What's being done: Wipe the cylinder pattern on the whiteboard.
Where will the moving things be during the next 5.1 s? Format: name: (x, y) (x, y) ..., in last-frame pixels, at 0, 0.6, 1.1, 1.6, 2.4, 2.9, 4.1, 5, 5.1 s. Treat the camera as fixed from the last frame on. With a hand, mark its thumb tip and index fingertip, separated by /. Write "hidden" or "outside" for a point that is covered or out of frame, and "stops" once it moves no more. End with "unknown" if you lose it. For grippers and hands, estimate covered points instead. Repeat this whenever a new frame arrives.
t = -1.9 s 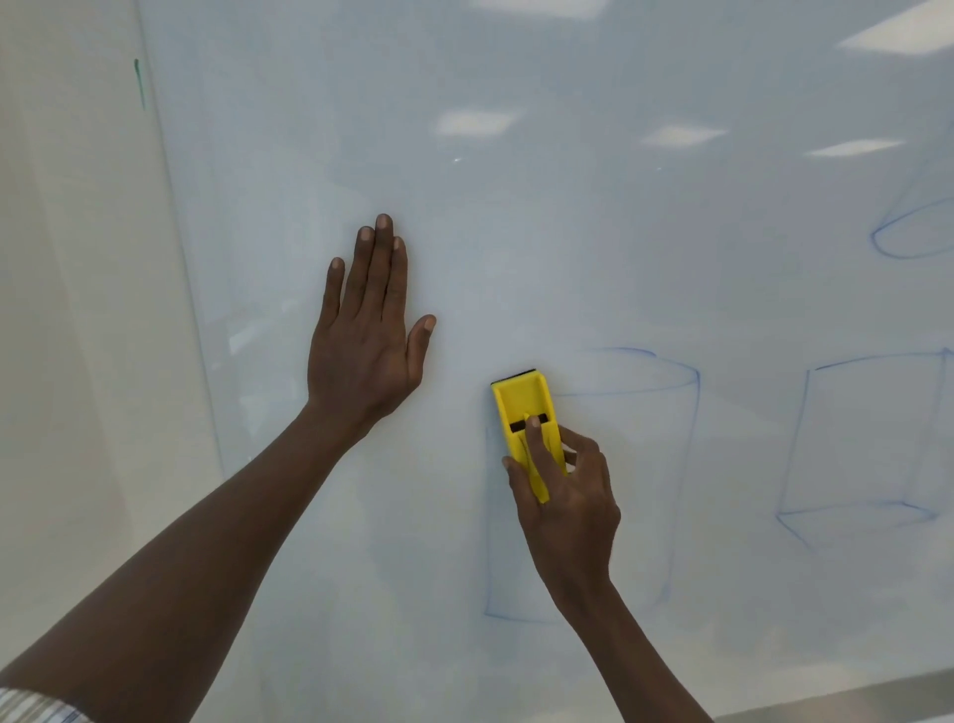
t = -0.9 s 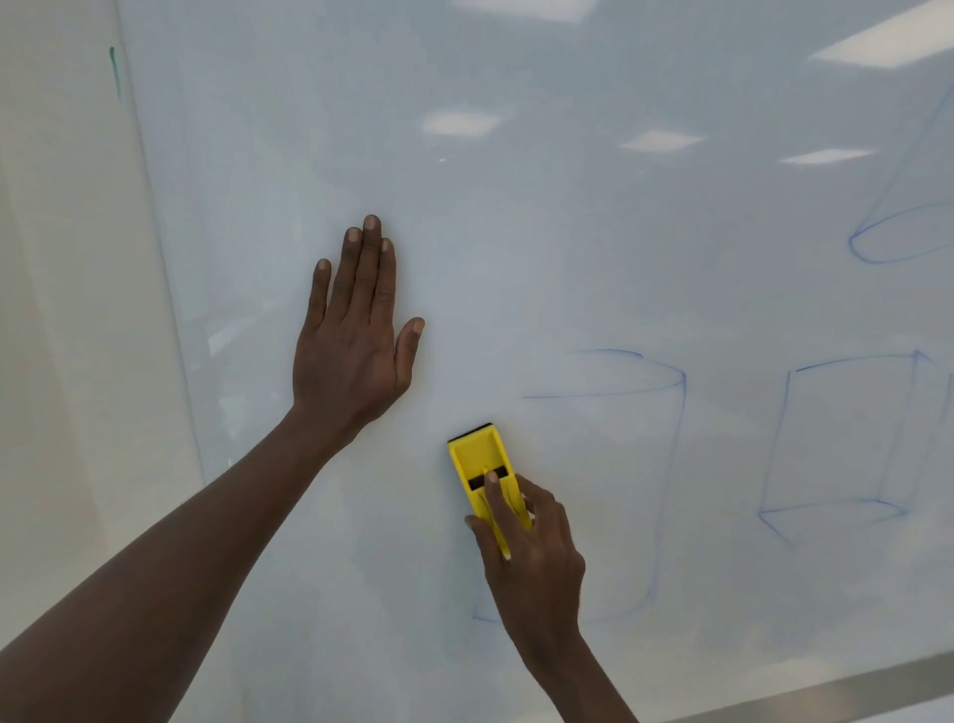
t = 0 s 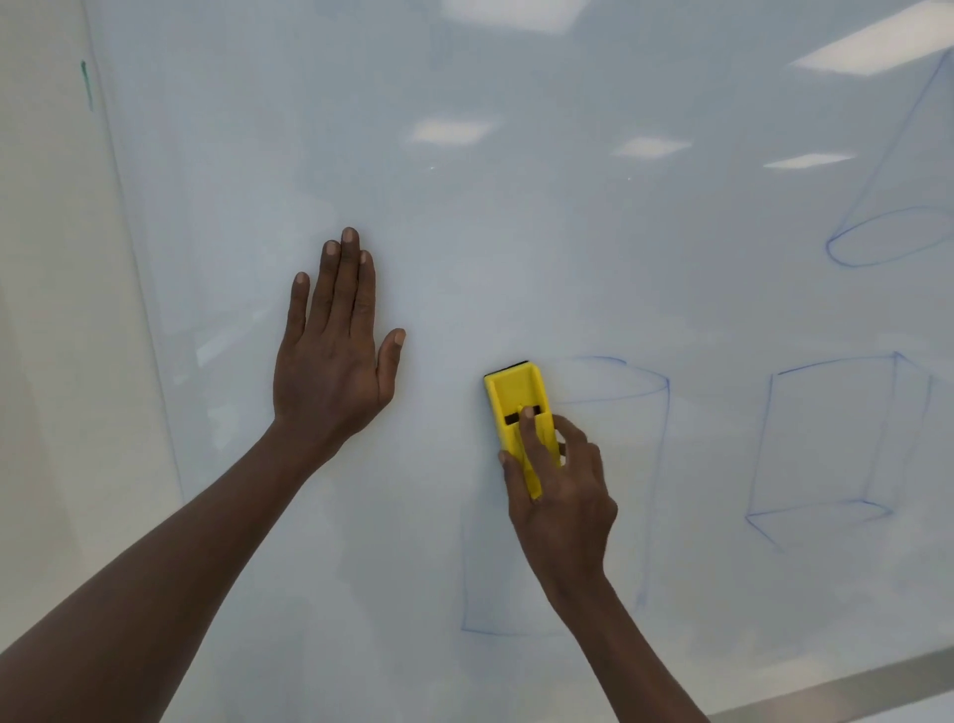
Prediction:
yellow whiteboard eraser: (523, 425) (535, 418) (557, 397) (588, 386) (610, 418) (624, 416) (676, 438) (682, 471) (683, 439)
right hand: (510, 452)/(522, 414) (524, 446)/(535, 406) (545, 427)/(558, 384) (575, 413)/(590, 372) (600, 447)/(614, 405) (615, 446)/(628, 404) (664, 465)/(682, 425) (666, 494)/(695, 455) (668, 462)/(696, 424)

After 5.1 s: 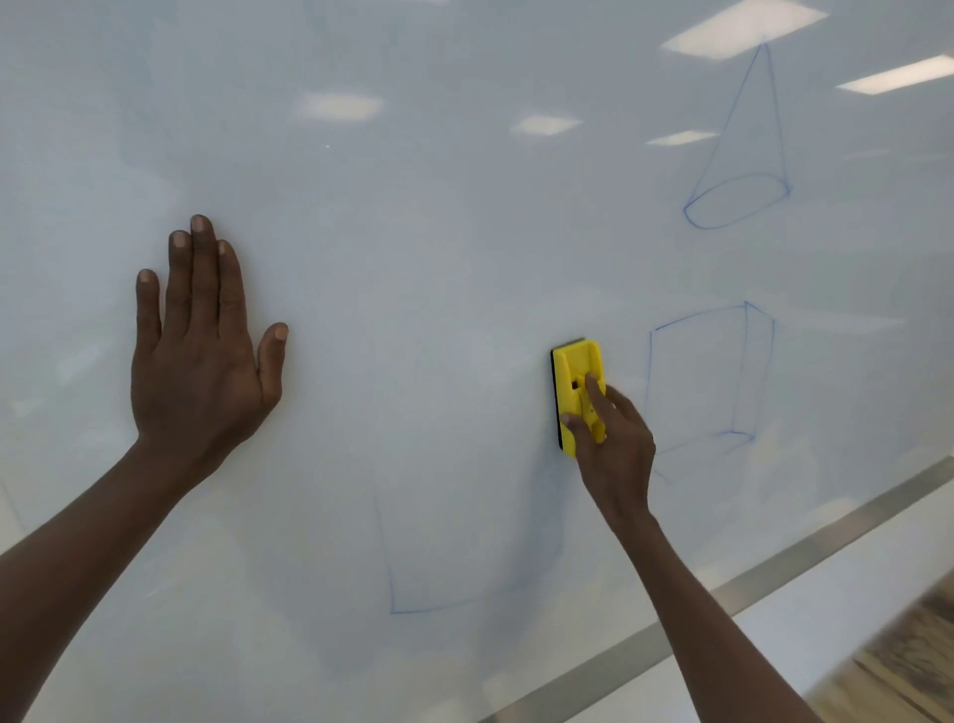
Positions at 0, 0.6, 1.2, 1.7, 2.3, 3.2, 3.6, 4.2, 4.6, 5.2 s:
yellow whiteboard eraser: (580, 395) (565, 487) (480, 447) (385, 523) (388, 531) (431, 606) (420, 560) (486, 598) (438, 618) (539, 568)
left hand: (265, 317)/(205, 240) (267, 316)/(205, 238) (273, 321)/(207, 242) (292, 375)/(228, 305) (291, 395)/(230, 333) (292, 398)/(227, 339) (294, 401)/(226, 341) (299, 404)/(232, 344) stops
right hand: (569, 418)/(590, 380) (559, 518)/(574, 478) (465, 468)/(486, 422) (392, 548)/(381, 510) (427, 546)/(386, 519) (462, 608)/(413, 601) (447, 573)/(417, 548) (514, 615)/(481, 591) (462, 630)/(425, 612) (531, 593)/(546, 555)

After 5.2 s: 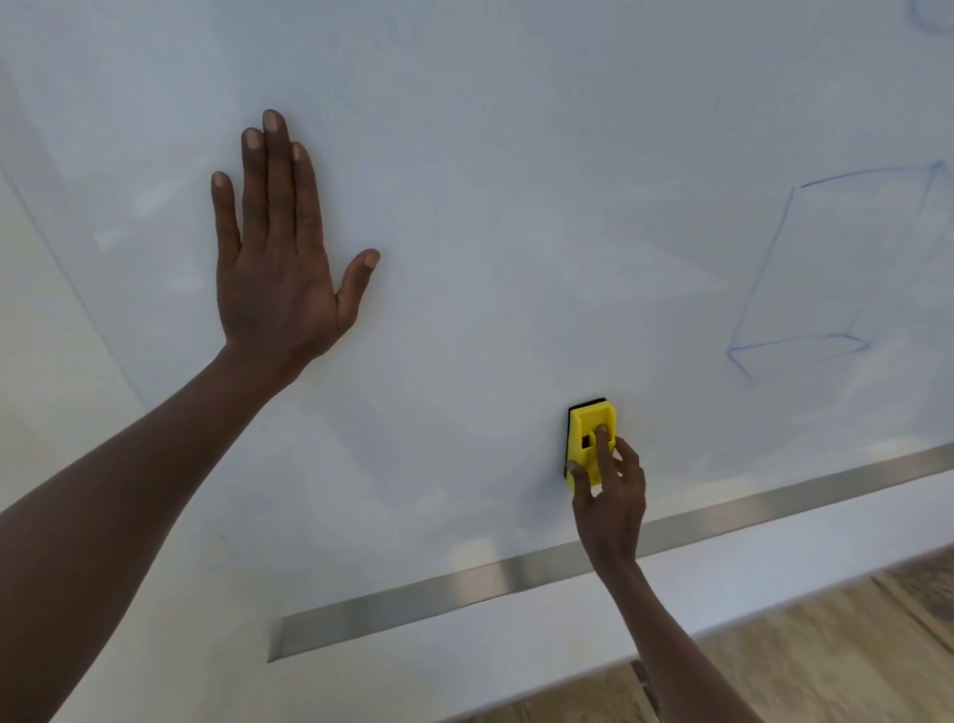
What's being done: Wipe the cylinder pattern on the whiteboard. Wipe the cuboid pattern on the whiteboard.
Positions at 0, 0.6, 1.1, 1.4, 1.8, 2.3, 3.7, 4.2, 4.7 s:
yellow whiteboard eraser: (590, 443) (601, 461) (596, 432) (599, 440) (549, 381) (577, 405) (837, 230) (799, 249) (796, 244)
left hand: (361, 233)/(276, 140) (362, 235)/(277, 141) (364, 235)/(277, 141) (365, 238)/(280, 143) (366, 239)/(280, 145) (366, 241)/(277, 142) (684, 190)/(655, 113) (680, 197)/(658, 115) (687, 200)/(663, 118)
right hand: (578, 464)/(599, 432) (604, 455)/(627, 455) (586, 440)/(622, 421) (610, 432)/(606, 437) (528, 397)/(571, 359) (561, 431)/(578, 384) (814, 252)/(844, 218) (787, 270)/(807, 234) (787, 264)/(803, 228)

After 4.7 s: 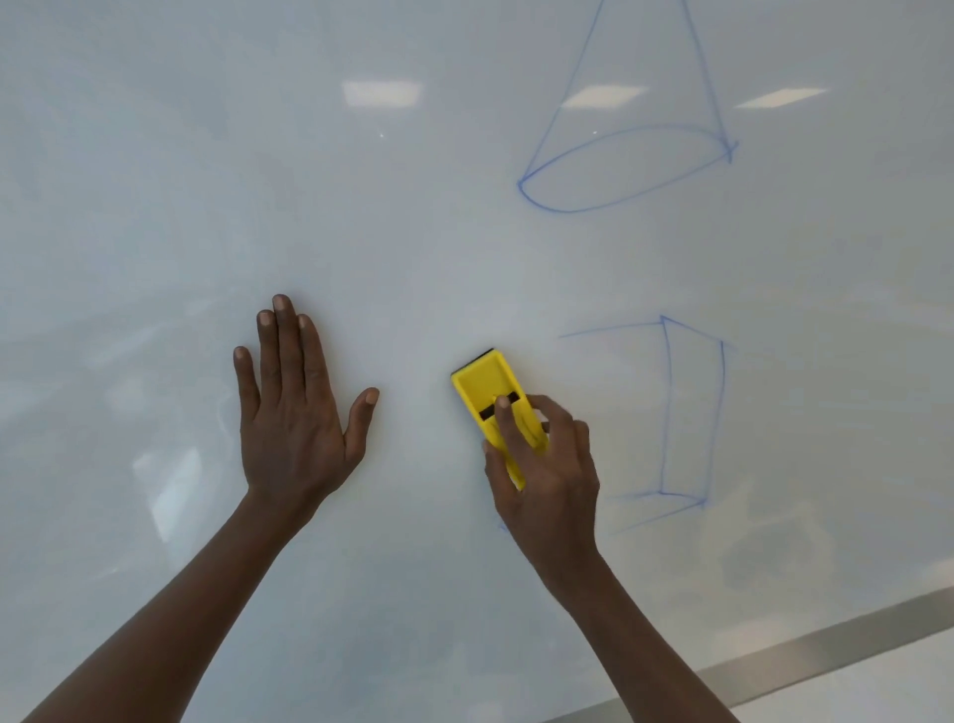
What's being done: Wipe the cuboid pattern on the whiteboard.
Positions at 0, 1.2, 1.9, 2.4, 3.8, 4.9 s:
yellow whiteboard eraser: (501, 414) (569, 380) (618, 384) (639, 372) (712, 369) (740, 385)
right hand: (497, 437)/(504, 397) (562, 406)/(576, 361) (605, 409)/(624, 367) (628, 397)/(648, 355) (694, 382)/(723, 350) (726, 394)/(760, 365)

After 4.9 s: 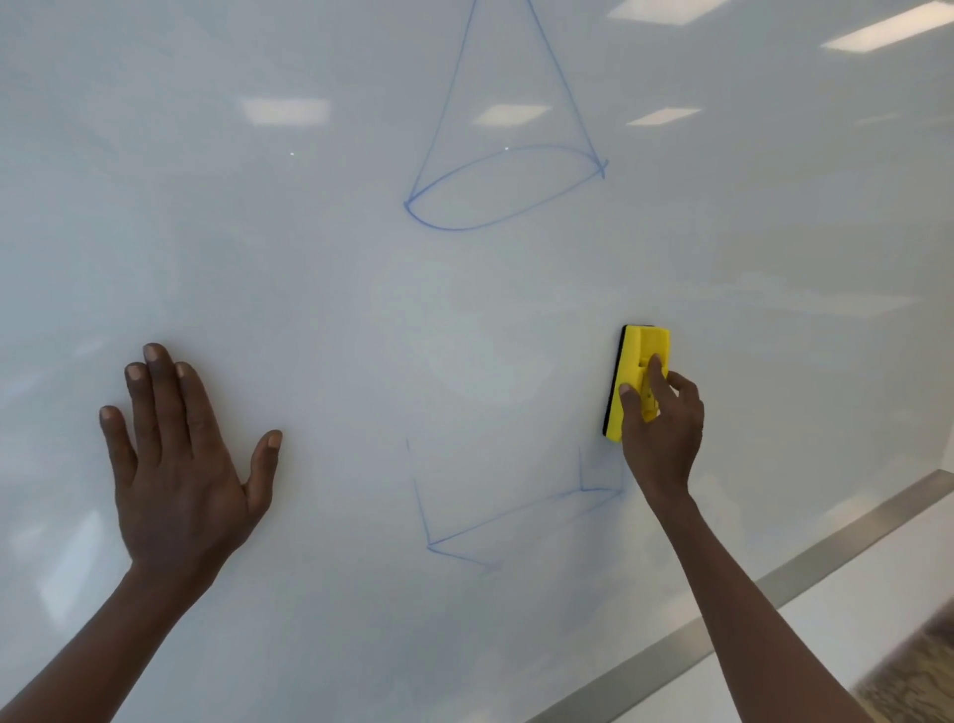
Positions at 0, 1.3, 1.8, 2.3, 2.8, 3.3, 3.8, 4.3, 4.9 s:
yellow whiteboard eraser: (638, 380) (608, 432) (622, 477) (584, 458) (610, 485) (535, 509) (577, 491) (567, 519) (493, 568)
right hand: (626, 390)/(653, 360) (594, 452)/(619, 416) (613, 502)/(631, 464) (578, 491)/(594, 447) (605, 515)/(618, 477) (526, 543)/(537, 498) (569, 520)/(581, 481) (557, 552)/(570, 510) (485, 605)/(487, 559)

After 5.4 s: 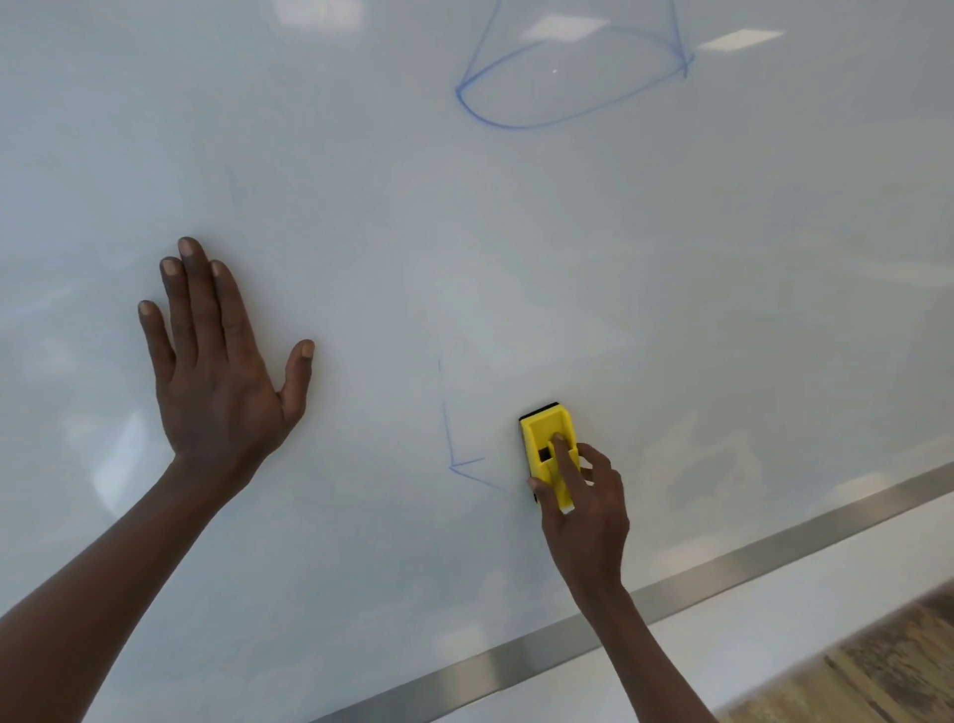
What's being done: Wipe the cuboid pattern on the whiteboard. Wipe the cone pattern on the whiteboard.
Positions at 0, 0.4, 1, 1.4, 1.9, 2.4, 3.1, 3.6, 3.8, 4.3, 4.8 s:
yellow whiteboard eraser: (552, 455) (492, 494) (471, 477) (526, 484) (495, 492) (458, 451) (441, 451) (411, 391) (434, 455) (510, 427) (506, 290)
left hand: (290, 331)/(194, 262) (291, 331)/(195, 263) (291, 332)/(195, 266) (290, 332)/(193, 265) (290, 331)/(195, 265) (292, 334)/(196, 267) (291, 334)/(198, 267) (289, 336)/(197, 269) (291, 336)/(199, 269) (295, 335)/(201, 265) (333, 259)/(241, 173)
right hand: (536, 479)/(554, 441) (484, 525)/(489, 485) (463, 500)/(469, 464) (522, 508)/(525, 471) (492, 519)/(494, 480) (454, 473)/(458, 435) (440, 474)/(441, 436) (400, 413)/(417, 369) (423, 481)/(435, 438) (493, 451)/(514, 410) (493, 310)/(518, 271)

